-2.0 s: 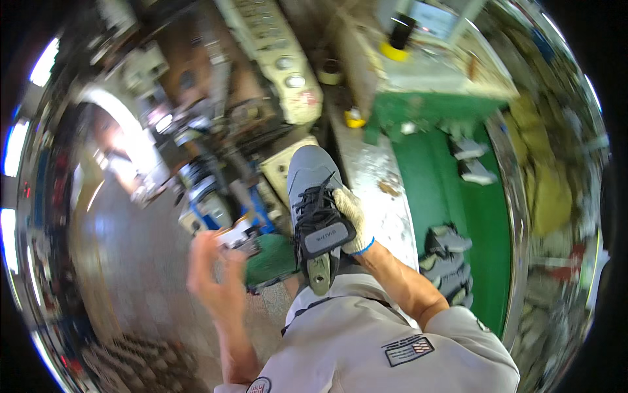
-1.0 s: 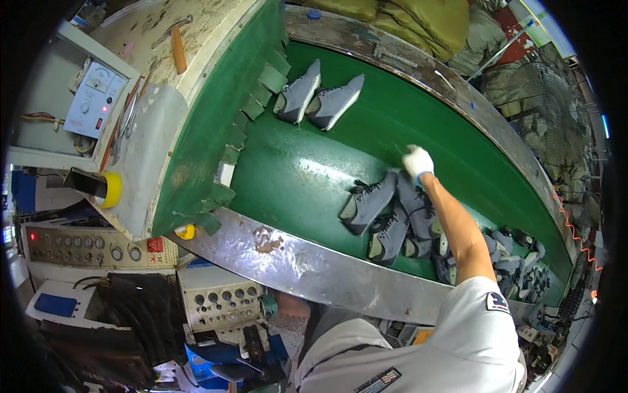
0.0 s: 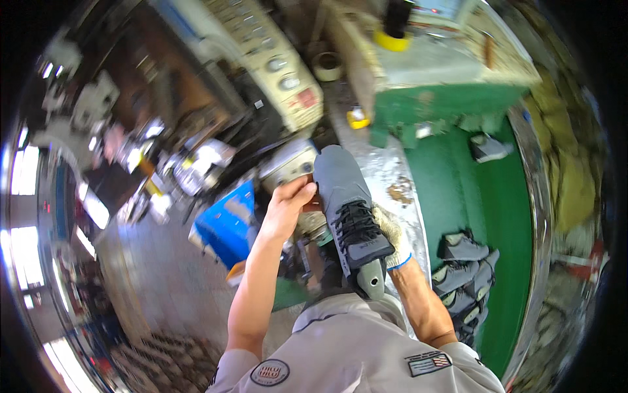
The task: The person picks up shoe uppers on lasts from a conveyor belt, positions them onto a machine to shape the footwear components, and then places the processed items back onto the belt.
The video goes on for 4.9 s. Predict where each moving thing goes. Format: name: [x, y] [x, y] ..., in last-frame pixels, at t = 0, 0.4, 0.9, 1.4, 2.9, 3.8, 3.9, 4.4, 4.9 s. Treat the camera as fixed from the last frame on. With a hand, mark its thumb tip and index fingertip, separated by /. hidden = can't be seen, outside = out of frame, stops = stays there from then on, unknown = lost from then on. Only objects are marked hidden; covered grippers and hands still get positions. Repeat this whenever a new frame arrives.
gray shoe upper on last: hidden hidden hidden hidden [258, 236] [447, 217] stops
gray shoe upper on last: [350, 216] [246, 216] [204, 205] [209, 205] [177, 241] hidden hidden hidden hidden
gray shoe upper on last: [490, 148] [490, 148] [490, 148] [490, 148] [490, 148] [492, 157] [492, 158] [437, 179] [254, 222]
left hand: [309, 187]/[315, 180] [212, 206]/[212, 203] [182, 207]/[180, 200] [194, 213]/[209, 204] [247, 302]/[216, 282] [192, 255]/[188, 256] [192, 260]/[188, 261] [280, 192]/[278, 183] [227, 209]/[227, 208]
right hand: [377, 211]/[360, 202] [254, 202]/[252, 188] [204, 189]/[205, 177] [216, 191]/[213, 190] [239, 244]/[235, 230] [485, 154]/[490, 168] [487, 155]/[494, 169] [449, 191]/[433, 181] [274, 208]/[274, 187]

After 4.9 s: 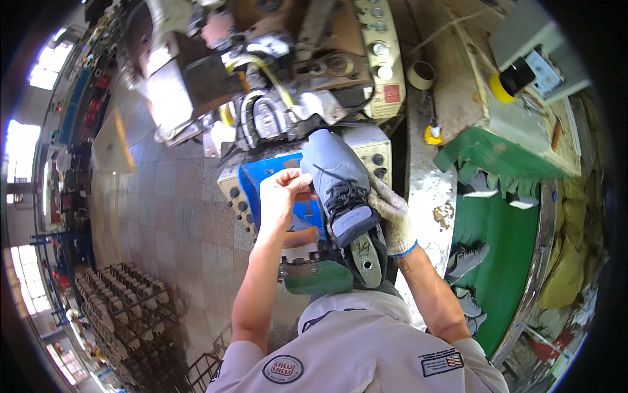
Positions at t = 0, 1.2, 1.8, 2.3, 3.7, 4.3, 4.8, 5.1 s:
gray shoe upper on last: hidden hidden [281, 227] [257, 258] [466, 279] stops
gray shoe upper on last: [343, 204] [281, 163] [288, 160] [288, 160] [252, 180] hidden hidden hidden
gray shoe upper on last: [479, 186] [479, 186] [479, 186] [479, 186] [476, 203] [348, 213] [277, 171] [278, 164]
left hand: [308, 176]/[307, 176] [253, 161]/[277, 159] [301, 235]/[288, 237] [278, 263]/[258, 249] [233, 219]/[222, 203] [318, 188]/[318, 184] [248, 172]/[240, 158] [255, 159]/[279, 156]
right hand: [371, 199]/[368, 176] [297, 151]/[294, 146] [394, 215]/[393, 202] [373, 228]/[373, 210] [475, 202]/[471, 204] [375, 201]/[356, 193] [298, 155]/[294, 143] [299, 147]/[295, 140]

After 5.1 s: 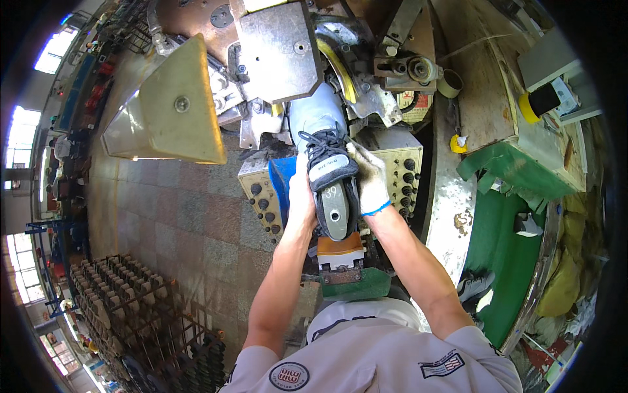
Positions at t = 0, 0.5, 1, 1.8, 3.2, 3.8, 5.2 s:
gray shoe upper on last: hidden hidden hidden [308, 235] [473, 300] stops
gray shoe upper on last: [528, 225] [528, 225] [528, 225] [528, 225] [528, 225] [519, 246] [324, 160]
left hand: [299, 155]/[324, 154] [297, 150]/[320, 153] [301, 156]/[323, 153] [313, 254]/[301, 248] [285, 224]/[274, 228] [349, 208]/[343, 205] [293, 153]/[320, 151]
right hand: [352, 147]/[343, 138] [351, 148]/[336, 149] [353, 144]/[345, 156] [432, 218]/[421, 207] [510, 265]/[508, 273] [512, 257]/[509, 244] [349, 142]/[339, 138]

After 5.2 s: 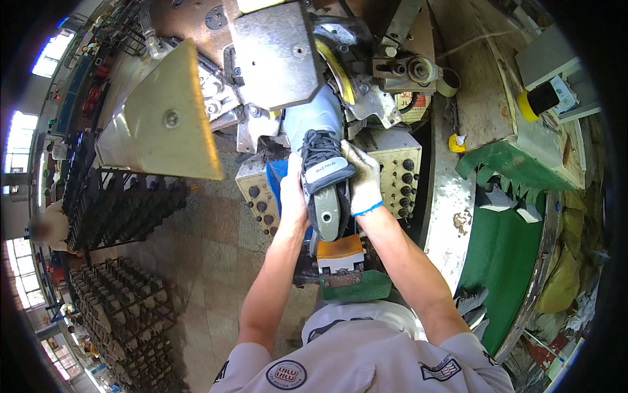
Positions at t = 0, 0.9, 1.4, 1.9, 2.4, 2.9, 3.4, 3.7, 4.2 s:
gray shoe upper on last: hidden hidden hidden hidden hidden hidden hidden [321, 226] [297, 242]
left hand: [291, 156]/[318, 154] [295, 160]/[322, 158] [295, 175]/[315, 173] [302, 164]/[324, 158] [306, 165]/[319, 157] [306, 166]/[319, 159] [301, 164]/[325, 161] [324, 233]/[307, 219] [306, 262]/[283, 243]
right hand: [347, 144]/[337, 140] [350, 149]/[338, 160] [362, 152]/[348, 164] [350, 152]/[340, 145] [350, 152]/[336, 148] [350, 153]/[338, 155] [359, 150]/[342, 157] [433, 193]/[411, 178] [425, 234]/[420, 216]

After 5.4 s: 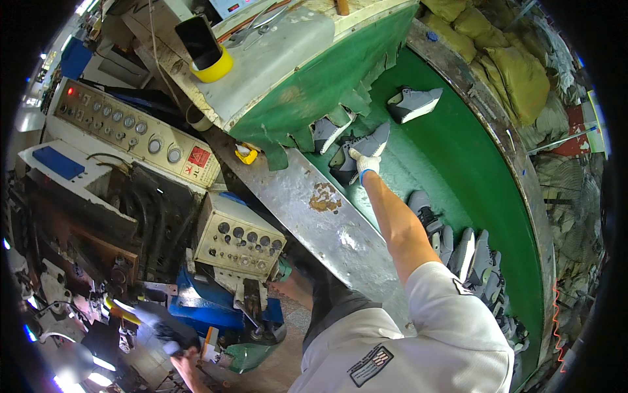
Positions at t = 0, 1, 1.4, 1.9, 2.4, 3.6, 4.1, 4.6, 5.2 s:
gray shoe upper on last: [165, 329] hidden hidden hidden hidden [186, 377] [281, 325] [463, 247] hidden
gray shoe upper on last: [359, 153] [191, 312] [168, 310] [172, 305] [178, 302] [147, 343] hidden hidden hidden
gray shoe upper on last: [414, 103] [414, 103] [414, 103] [414, 103] [414, 103] [414, 103] [414, 103] [414, 103] [436, 116]
left hand: [190, 350]/[186, 347] [172, 322]/[166, 316] [158, 325]/[156, 317] [159, 317]/[167, 305] [164, 313]/[169, 300] [216, 382]/[191, 382] [247, 302]/[259, 291] [341, 255]/[338, 252] [306, 279]/[307, 280]
right hand: [356, 151]/[370, 156] [182, 305]/[180, 294] [157, 304]/[158, 292] [161, 297]/[163, 292] [166, 289]/[169, 292] [193, 375]/[190, 353] [288, 291]/[268, 289] [457, 217]/[461, 224] [423, 118]/[426, 126]

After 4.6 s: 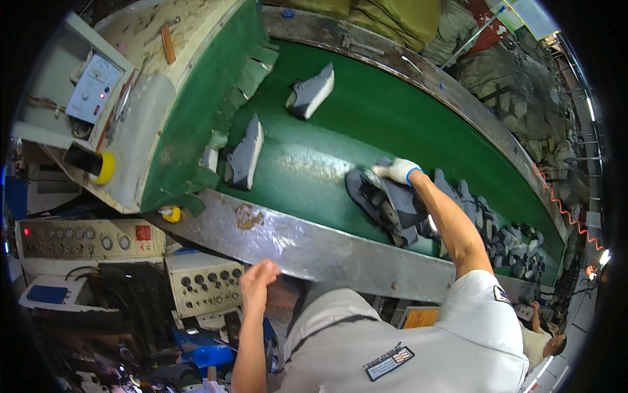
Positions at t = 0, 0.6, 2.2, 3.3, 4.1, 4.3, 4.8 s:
gray shoe upper on last: hidden hidden hidden hidden [226, 361] outside outside
gray shoe upper on last: [310, 93] [312, 96] [173, 383] [174, 382] [179, 388] stops
left hand: [268, 264]/[270, 261] [260, 295]/[264, 295] [178, 378]/[178, 367] [180, 373]/[177, 358] [238, 346]/[232, 347] [243, 388]/[235, 387] [202, 389]/[201, 376]
right hand: [373, 173]/[385, 175] [304, 98]/[315, 103] [165, 362]/[166, 362] [163, 352]/[172, 358] [199, 310]/[199, 305] [192, 336]/[190, 328] [194, 360]/[196, 361]

